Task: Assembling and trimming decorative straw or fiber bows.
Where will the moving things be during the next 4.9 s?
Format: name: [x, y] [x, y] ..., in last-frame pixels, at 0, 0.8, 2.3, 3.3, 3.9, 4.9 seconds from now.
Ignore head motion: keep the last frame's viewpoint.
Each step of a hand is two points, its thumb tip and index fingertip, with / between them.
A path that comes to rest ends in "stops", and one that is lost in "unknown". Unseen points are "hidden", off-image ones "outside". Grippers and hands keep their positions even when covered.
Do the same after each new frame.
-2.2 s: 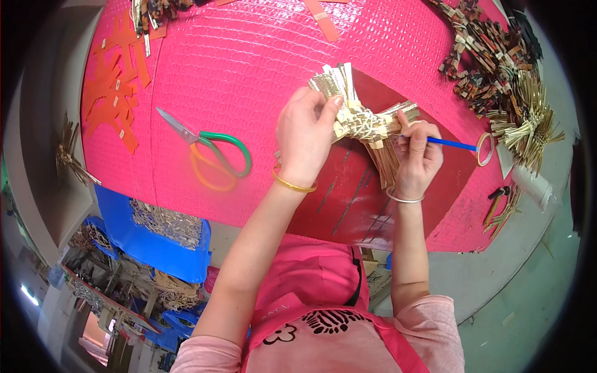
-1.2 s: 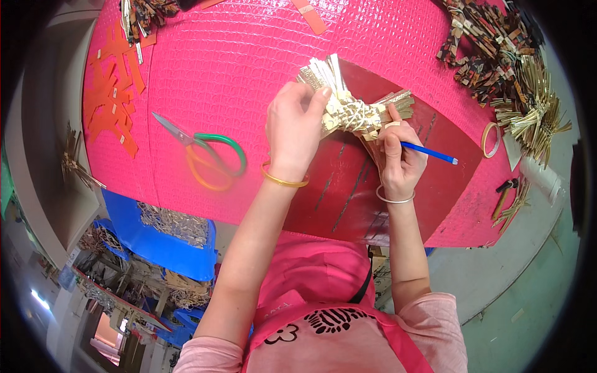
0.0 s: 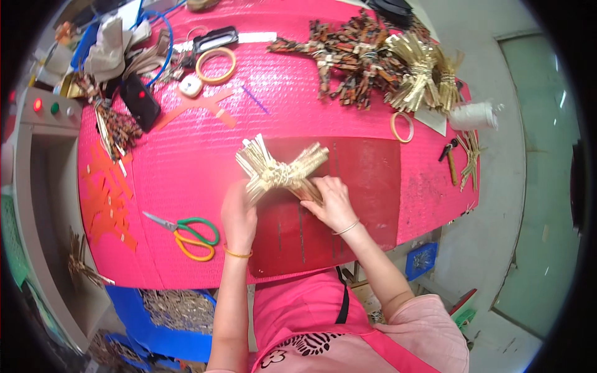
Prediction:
tied bundle of gold woven bows: [282, 174] [422, 74] stops
orange cross-shaped template: [201, 104] [201, 104] [201, 104] [201, 104] [211, 102] [272, 184]
gold four-armed woven bow: hidden [490, 155] [482, 174] [232, 172] [222, 192] [217, 190]
gold four-armed woven bow: hidden [490, 159] [482, 177] [237, 174] [226, 192] [216, 196]
left hand: [251, 202]/[248, 181] [338, 216]/[340, 202] [436, 212]/[436, 203] [199, 226]/[184, 214] [244, 230]/[238, 218] [209, 211]/[212, 204]
right hand: [306, 201]/[313, 183] [448, 130]/[447, 119] [482, 175]/[483, 165] [246, 188]/[230, 164] [219, 100]/[221, 83] [223, 195]/[216, 181]

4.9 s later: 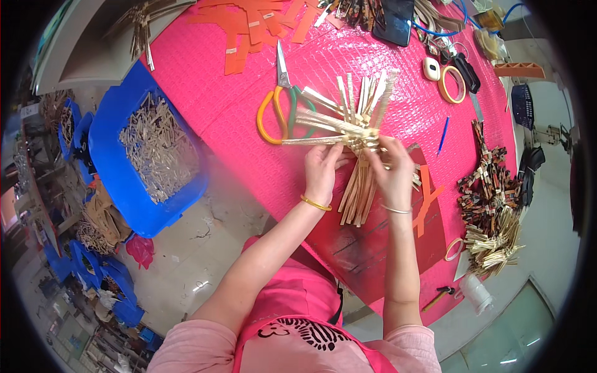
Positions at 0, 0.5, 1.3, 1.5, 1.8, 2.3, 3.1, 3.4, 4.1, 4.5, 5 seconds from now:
gold four-armed woven bow: [362, 140] [369, 138] [364, 157] [358, 165] [349, 168] [342, 197] [341, 201] [335, 193] [179, 231] [136, 249] [128, 232]
left hand: [340, 143]/[345, 140] [353, 166]/[358, 153] [354, 152]/[368, 139] [366, 163]/[372, 149] [357, 167]/[366, 165] [354, 209]/[363, 209] [348, 189]/[349, 205] [342, 186]/[343, 192] [173, 223]/[179, 227] [129, 243]/[131, 245] [121, 225]/[123, 227]
right hand: [367, 151]/[376, 137] [364, 138]/[376, 128] [357, 167]/[374, 145] [354, 174]/[368, 153] [364, 198]/[382, 166] [345, 194]/[347, 181] [414, 212]/[426, 209] [412, 210]/[423, 210] [122, 5]/[136, 1] outside outside

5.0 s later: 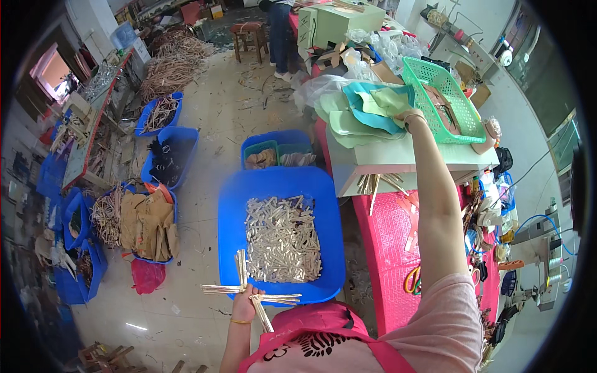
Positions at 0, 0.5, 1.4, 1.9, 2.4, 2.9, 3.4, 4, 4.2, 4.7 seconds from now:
orange cross-shaped template: hidden hidden [451, 330] [439, 333] [440, 334] [442, 336] [432, 344] [425, 345] [422, 346] [394, 346]
gold four-armed woven bow: [249, 294] [257, 292] [302, 290] [392, 319] [412, 333] [415, 335] [418, 335] [410, 336] [407, 337] [380, 335]
stack of green and teal sheets: [375, 108] [360, 103] [354, 121] stops
left hand: [250, 285]/[252, 289] [257, 283]/[260, 286] [304, 282]/[307, 287] [397, 312]/[396, 315] [418, 327]/[417, 328] [421, 330]/[419, 330] [427, 336]/[426, 331] [420, 331]/[422, 329] [417, 331]/[419, 328] [382, 324]/[386, 324]
right hand: [390, 117]/[400, 117] [377, 98]/[388, 85] [434, 323]/[434, 321] [437, 337]/[442, 337] [432, 335]/[436, 337] [436, 336]/[437, 337] [417, 343]/[424, 334] [412, 340]/[410, 334] [409, 342]/[410, 331] [407, 307]/[407, 303]

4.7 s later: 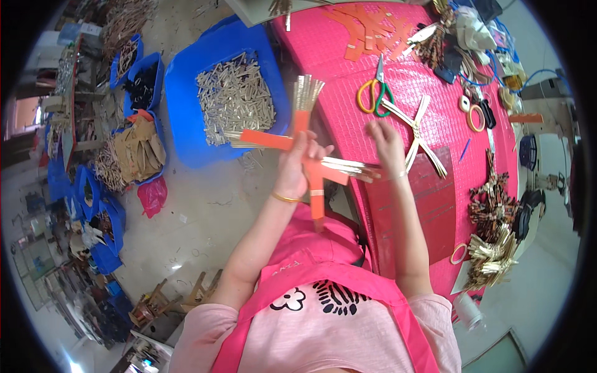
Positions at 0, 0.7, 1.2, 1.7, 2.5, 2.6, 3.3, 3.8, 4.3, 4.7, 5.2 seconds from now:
scissors with yellow and green handles: [378, 87] [383, 104] [283, 107] [199, 95] [191, 87] [184, 90] [176, 94] [225, 84] [186, 116] [182, 119] [186, 123]
orange cross-shaped template: [306, 157] [220, 127] [194, 112] [171, 119] [164, 135] [167, 140] [171, 142] [163, 126] [140, 122] [140, 129] [138, 134]
gold four-armed woven bow: [306, 154] [236, 134] [215, 122] [193, 126] [183, 138] [185, 142] [187, 146] [183, 130] [163, 126] [163, 133] [160, 136]
left hand: [300, 133]/[313, 138] [233, 118]/[250, 118] [214, 103]/[230, 104] [192, 110]/[205, 110] [184, 121]/[197, 123] [186, 128]/[203, 128] [191, 138]/[199, 146] [186, 115]/[194, 122] [146, 123]/[152, 111] [146, 130]/[151, 117] [144, 136]/[153, 132]
right hand: [364, 128]/[367, 126] [387, 119]/[393, 110] [294, 118]/[303, 113] [204, 99]/[225, 103] [191, 80]/[216, 94] [184, 82]/[210, 96] [181, 102]/[200, 99] [227, 84]/[242, 92] [193, 117]/[209, 126] [188, 121]/[203, 129] [193, 127]/[204, 132]

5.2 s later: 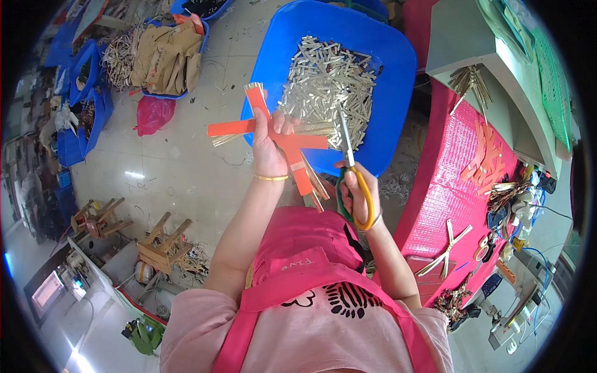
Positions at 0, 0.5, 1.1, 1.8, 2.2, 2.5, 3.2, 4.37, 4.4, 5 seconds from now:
scissors with yellow and green handles: [352, 170] [372, 127] [343, 159] [389, 207] [380, 208] [374, 208] [409, 279] [418, 307] stops
orange cross-shaped template: [280, 136] [296, 143] [310, 205] [304, 186] [298, 189] [293, 188] [403, 201] [466, 255] stops
gold four-armed woven bow: [282, 133] [298, 141] [312, 203] [303, 184] [297, 186] [292, 185] [402, 196] [459, 258] stops
left hand: [251, 110]/[271, 115] [279, 129]/[303, 117] [334, 212]/[336, 206] [330, 178]/[336, 178] [322, 180]/[325, 181] [317, 181]/[323, 183] [404, 213]/[402, 203] [432, 244]/[431, 244] [435, 244]/[434, 244] [447, 250]/[447, 248]
right hand: [349, 171]/[339, 168] [339, 148]/[352, 114] [335, 183]/[325, 145] [393, 228]/[372, 190] [376, 231]/[367, 188] [365, 221]/[358, 196] [403, 270]/[410, 271] [435, 245]/[441, 247] [435, 246]/[440, 247] [436, 252]/[442, 251]

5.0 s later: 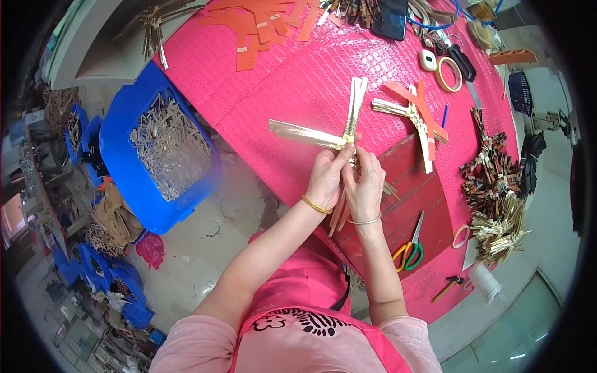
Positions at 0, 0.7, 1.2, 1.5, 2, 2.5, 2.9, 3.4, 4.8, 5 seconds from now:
scissors with yellow and green handles: [412, 244] [412, 244] [412, 244] [412, 244] [412, 244] [416, 250] [290, 235] [145, 221] [103, 183] [121, 203]
orange cross-shaped template: [421, 107] [420, 106] [352, 141] [343, 152] [331, 170] [301, 194] [212, 219] [137, 232] [132, 227] [112, 214]
gold four-armed woven bow: [351, 154] [344, 148] [351, 143] [341, 152] [332, 171] [302, 195] [210, 219] [135, 232] [130, 227] [110, 213]
left hand: [349, 145]/[357, 138] [339, 130]/[350, 137] [342, 132]/[359, 131] [340, 138]/[353, 140] [327, 146]/[340, 152] [305, 170]/[318, 179] [217, 198]/[232, 190] [142, 220]/[150, 218] [135, 213]/[141, 223] [107, 205]/[112, 207]
right hand: [344, 162]/[355, 149] [424, 117]/[433, 109] [353, 160]/[367, 137] [350, 162]/[358, 145] [363, 189]/[368, 178] [406, 267]/[422, 244] [300, 267]/[299, 214] [152, 237]/[169, 214] [116, 185]/[132, 167] [121, 205]/[151, 190]

